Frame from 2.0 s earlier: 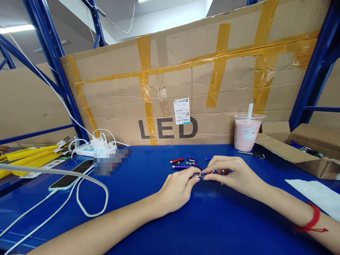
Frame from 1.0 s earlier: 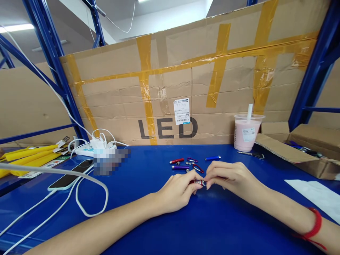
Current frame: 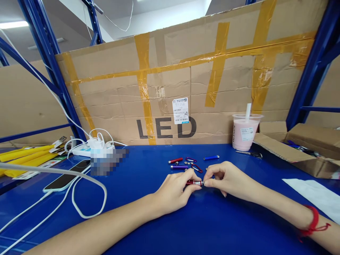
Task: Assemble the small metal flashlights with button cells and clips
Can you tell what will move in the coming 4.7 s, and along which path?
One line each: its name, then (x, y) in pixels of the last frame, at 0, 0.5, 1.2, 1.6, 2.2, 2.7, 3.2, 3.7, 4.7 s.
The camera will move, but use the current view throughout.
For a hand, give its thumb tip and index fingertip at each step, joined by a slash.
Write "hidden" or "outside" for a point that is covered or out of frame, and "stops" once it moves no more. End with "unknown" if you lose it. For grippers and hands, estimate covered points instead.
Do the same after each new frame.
small red metal flashlight: (194, 183) (193, 180) (191, 175) (189, 172) (191, 174) (193, 178) (193, 181) stops
left hand: (199, 185)/(199, 185) (197, 182)/(202, 180) (194, 176)/(200, 174) (192, 172)/(196, 169) (193, 175)/(199, 176) (195, 180)/(198, 182) (196, 182)/(199, 182) stops
right hand: (201, 183)/(204, 187) (198, 180)/(205, 186) (196, 175)/(202, 181) (198, 175)/(196, 169) (199, 174)/(200, 176) (198, 179)/(202, 181) (198, 182)/(202, 185) stops

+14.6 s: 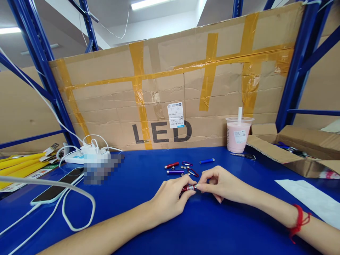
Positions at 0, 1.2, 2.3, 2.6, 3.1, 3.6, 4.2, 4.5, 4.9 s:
left hand: (194, 191)/(196, 189) (193, 187)/(203, 186) (189, 183)/(194, 185) (190, 184)/(196, 184) (191, 186)/(197, 185) (192, 187)/(195, 187) (192, 188)/(196, 188) stops
right hand: (195, 187)/(200, 194) (192, 187)/(201, 194) (193, 182)/(196, 181) (193, 182)/(196, 182) (193, 183)/(198, 183) (193, 184)/(198, 185) (193, 184)/(199, 185) (193, 184)/(199, 186) (194, 185)/(199, 188)

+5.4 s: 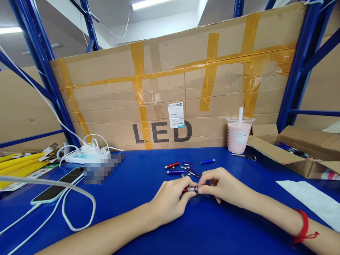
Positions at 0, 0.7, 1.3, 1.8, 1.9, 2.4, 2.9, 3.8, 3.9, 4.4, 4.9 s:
small red metal flashlight: (191, 189) (190, 187) (189, 180) (189, 181) (189, 181) (190, 182) (190, 183) stops
left hand: (194, 191)/(197, 189) (193, 190)/(197, 188) (191, 182)/(195, 186) stops
right hand: (195, 190)/(199, 193) (195, 189)/(196, 191) (194, 181)/(194, 183) (193, 183)/(194, 183) (193, 183)/(194, 183) (194, 185)/(194, 182) (194, 185)/(196, 185) (195, 183)/(197, 187) (195, 182)/(197, 186) (194, 180)/(197, 186) (195, 180)/(200, 192)

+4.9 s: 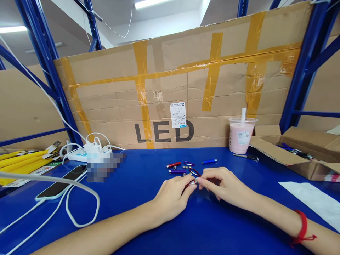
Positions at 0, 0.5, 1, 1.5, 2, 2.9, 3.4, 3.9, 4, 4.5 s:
small red metal flashlight: (190, 183) (192, 182) (192, 180) (193, 184) (193, 186) (194, 182) (192, 177) (192, 180) (194, 183) (192, 181)
left hand: (194, 183)/(196, 189) (194, 183)/(199, 183) (192, 182)/(196, 181) (193, 184)/(196, 188) (193, 188)/(195, 190) (195, 184)/(201, 183) (192, 178)/(196, 177) (191, 182)/(193, 181) (192, 185)/(195, 185) (190, 185)/(191, 187)
right hand: (197, 179)/(202, 191) (196, 180)/(200, 192) (199, 180)/(197, 178) (199, 183)/(200, 184) (197, 184)/(199, 186) (195, 180)/(201, 190) (196, 176)/(195, 179) (196, 179)/(196, 182) (195, 181)/(197, 185) (187, 177)/(195, 184)

